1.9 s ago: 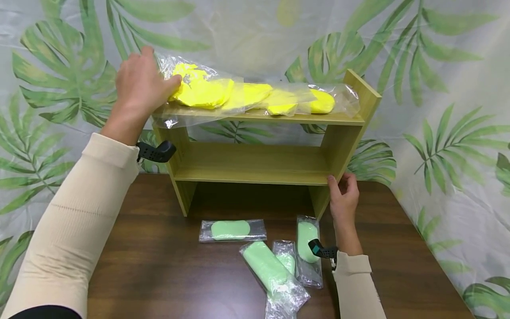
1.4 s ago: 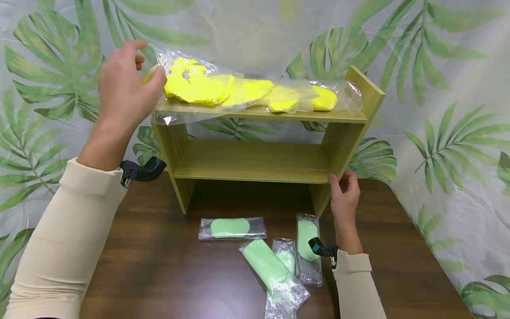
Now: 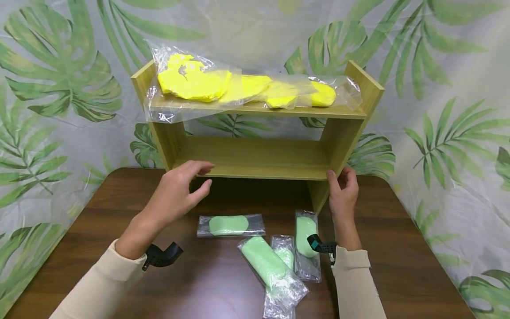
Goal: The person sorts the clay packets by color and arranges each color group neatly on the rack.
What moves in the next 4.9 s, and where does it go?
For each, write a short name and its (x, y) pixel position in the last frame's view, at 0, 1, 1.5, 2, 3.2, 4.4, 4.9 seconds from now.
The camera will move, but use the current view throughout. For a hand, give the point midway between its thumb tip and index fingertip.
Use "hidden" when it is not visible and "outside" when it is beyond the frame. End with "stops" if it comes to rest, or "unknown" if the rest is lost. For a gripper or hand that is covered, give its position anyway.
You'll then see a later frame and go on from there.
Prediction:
green clay packet: (229, 225) (231, 224) (232, 227) (231, 232) (226, 218) (222, 213) (208, 171)
left hand: (217, 174) (232, 221) (231, 227) (226, 230) (222, 222) (222, 215) (210, 175)

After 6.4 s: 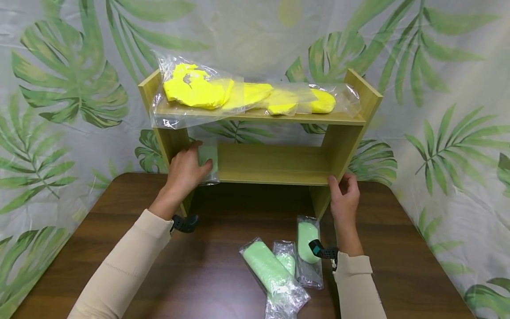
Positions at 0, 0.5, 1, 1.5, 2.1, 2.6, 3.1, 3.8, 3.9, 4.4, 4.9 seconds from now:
left hand: (211, 151) (212, 155) (220, 191) (227, 206) (193, 183) (173, 167) (179, 164) stops
right hand: (335, 176) (335, 176) (335, 176) (334, 175) (333, 175) (334, 174) (334, 175) (333, 185) (333, 191) (328, 220) (322, 236)

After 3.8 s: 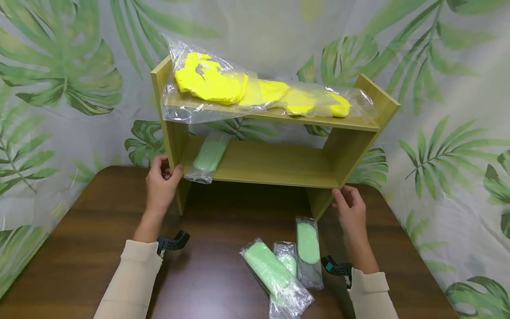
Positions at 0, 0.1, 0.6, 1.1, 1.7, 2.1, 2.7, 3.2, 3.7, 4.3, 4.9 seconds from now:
right hand: (337, 187) (336, 193) (329, 222) (322, 237) (313, 241) (312, 239) (308, 242) (308, 241) (309, 239) (314, 230) (308, 227)

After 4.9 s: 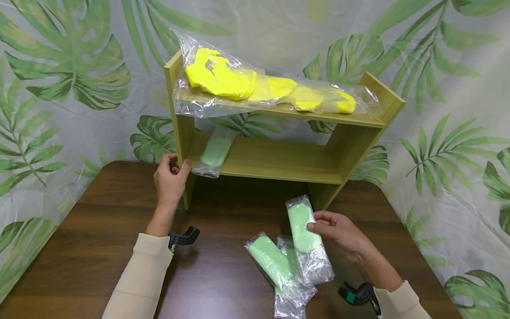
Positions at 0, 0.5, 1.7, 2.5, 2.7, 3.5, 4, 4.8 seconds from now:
green clay packet: (308, 238) (300, 232) (277, 178) (260, 160) (258, 159) (252, 156) stops
right hand: (312, 222) (307, 218) (290, 166) (272, 151) (269, 150) (263, 147) (263, 147) (285, 164)

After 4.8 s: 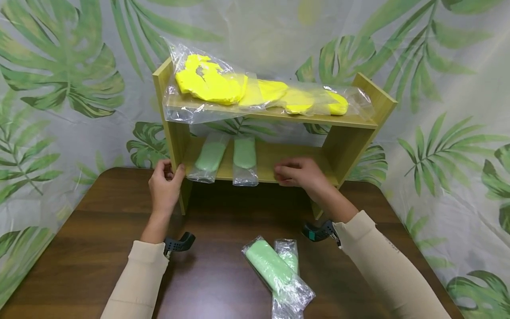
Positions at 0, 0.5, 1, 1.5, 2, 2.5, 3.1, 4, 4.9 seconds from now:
right hand: (279, 167) (285, 184) (282, 212) (277, 234) (273, 242) (269, 252) (268, 254) (266, 247) (267, 247)

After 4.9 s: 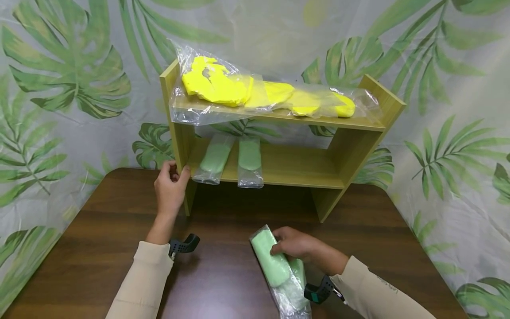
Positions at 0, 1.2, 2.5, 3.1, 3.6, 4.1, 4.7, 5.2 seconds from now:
green clay packet: (275, 267) (269, 257) (279, 244) (284, 239) (295, 207) (288, 174) (280, 161) (278, 159)
right hand: (271, 249) (272, 239) (282, 224) (288, 217) (301, 188) (299, 158) (288, 147) (285, 146)

